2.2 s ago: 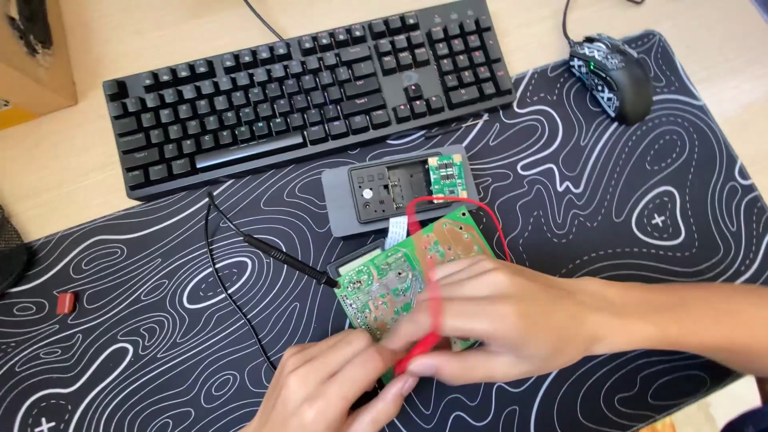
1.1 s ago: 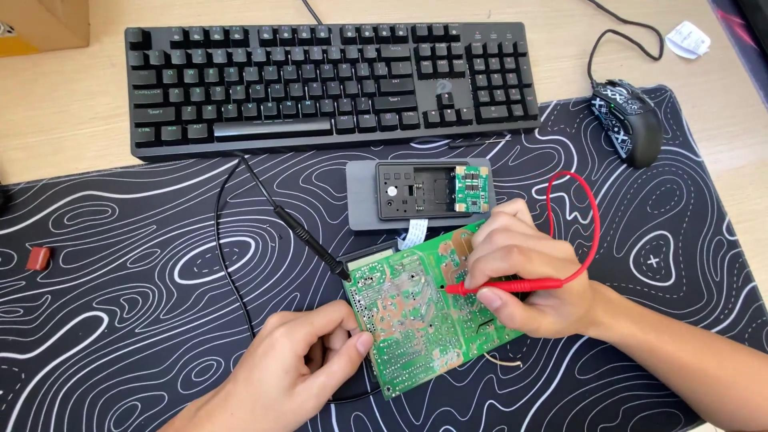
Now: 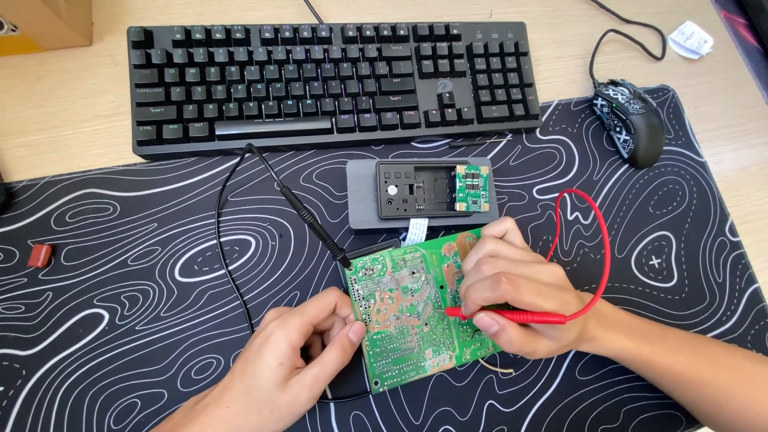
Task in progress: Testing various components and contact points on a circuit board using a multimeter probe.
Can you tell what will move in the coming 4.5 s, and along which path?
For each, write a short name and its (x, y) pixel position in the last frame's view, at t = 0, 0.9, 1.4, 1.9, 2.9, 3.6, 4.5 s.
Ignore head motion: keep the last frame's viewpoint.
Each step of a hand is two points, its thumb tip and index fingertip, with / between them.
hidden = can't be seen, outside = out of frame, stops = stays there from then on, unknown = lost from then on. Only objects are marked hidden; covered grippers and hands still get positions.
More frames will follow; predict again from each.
red multimeter probe: (506, 316) (495, 325) (492, 324) (510, 326) (510, 323) (493, 323) (492, 325)
right hand: (478, 316)/(471, 317) (464, 326)/(456, 324) (460, 327)/(453, 323) (483, 321)/(475, 324) (484, 320)/(466, 321) (463, 327)/(444, 318) (465, 331)/(446, 320)

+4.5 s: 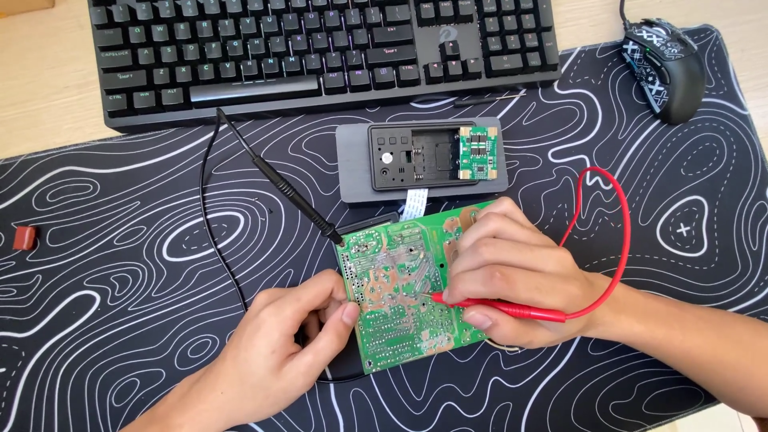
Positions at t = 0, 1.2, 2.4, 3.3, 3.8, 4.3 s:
red multimeter probe: (499, 307) (535, 299) (537, 292) (542, 310) stops
right hand: (469, 314)/(448, 301) (501, 293)/(484, 287) (500, 285)/(483, 277) (501, 300)/(486, 299) (501, 303)/(485, 305) (502, 306)/(482, 305)

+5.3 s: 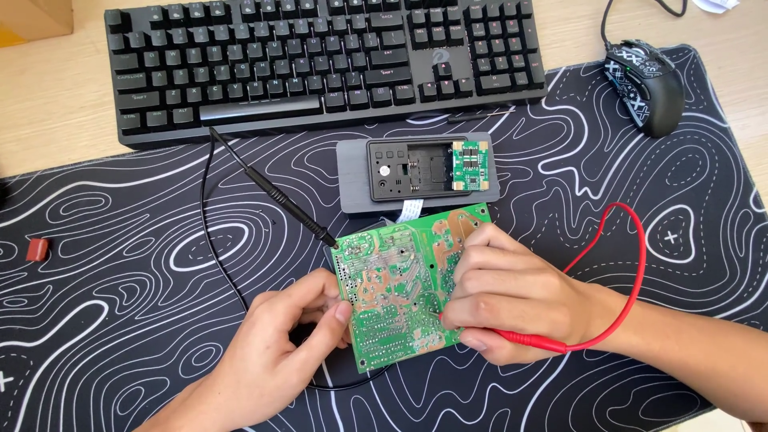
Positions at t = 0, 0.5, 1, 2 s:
red multimeter probe: (504, 334) (496, 337) (489, 339) (472, 335)
right hand: (467, 337)/(447, 325) (456, 344)/(428, 327) (447, 357)/(444, 347) (456, 349)/(424, 340)

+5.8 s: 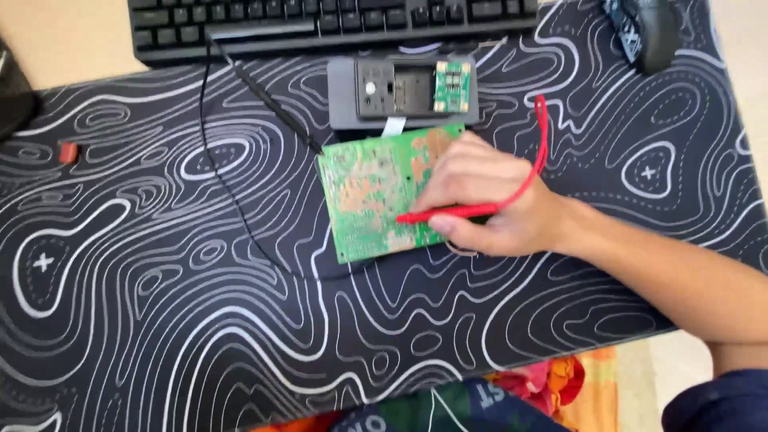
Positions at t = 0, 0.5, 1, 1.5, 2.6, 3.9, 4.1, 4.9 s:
red multimeter probe: (449, 214) (445, 196) (462, 188) (460, 171) (457, 175) (454, 185) (459, 176) (448, 179)
right hand: (428, 220)/(413, 214) (431, 202)/(414, 196) (442, 192)/(441, 191) (445, 179)/(437, 169) (445, 179)/(431, 174) (442, 188)/(427, 181) (448, 180)/(432, 174) (438, 183)/(422, 175)

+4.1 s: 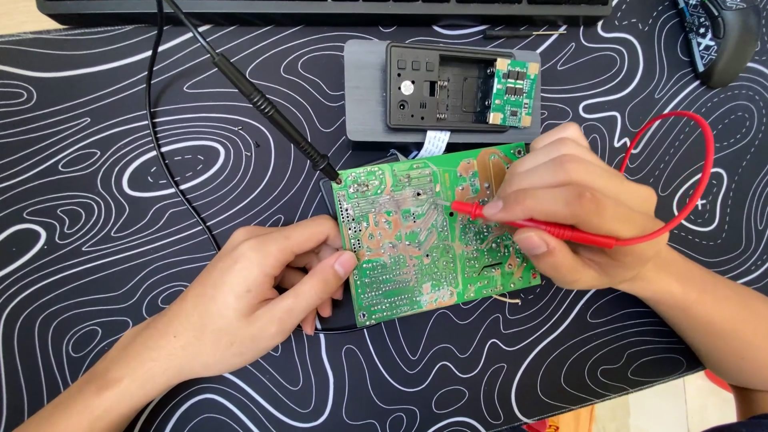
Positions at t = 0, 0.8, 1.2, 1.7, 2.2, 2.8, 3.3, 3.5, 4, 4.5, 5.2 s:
red multimeter probe: (534, 224) (517, 226) (519, 236) (509, 268) (509, 274) (511, 278) (511, 277) (512, 275) (512, 272) (559, 249) (567, 225)
right hand: (521, 231)/(491, 213) (506, 232)/(477, 213) (506, 238)/(479, 222) (494, 277)/(466, 258) (497, 282)/(468, 266) (494, 286)/(468, 271) (496, 285)/(468, 269) (496, 284)/(469, 268) (497, 280)/(469, 265) (542, 251)/(512, 245) (546, 219)/(519, 217)

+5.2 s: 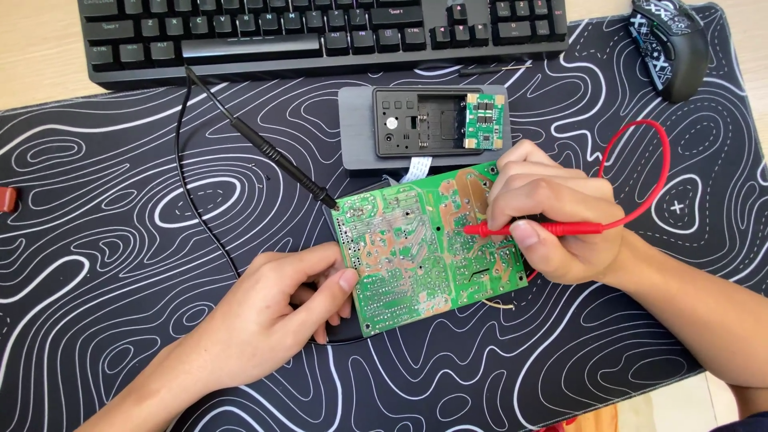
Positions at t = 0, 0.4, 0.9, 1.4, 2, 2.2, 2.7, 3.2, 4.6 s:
red multimeter probe: (535, 229) (531, 233) (522, 254) (506, 277) (485, 268) (484, 279) (478, 301) (477, 313) (482, 312)
right hand: (514, 225)/(495, 226) (499, 229)/(495, 231) (493, 253)/(482, 252) (480, 284)/(461, 267) (471, 276)/(448, 262) (467, 289)/(444, 272) (461, 310)/(437, 292) (462, 320)/(434, 303) (464, 322)/(436, 303)

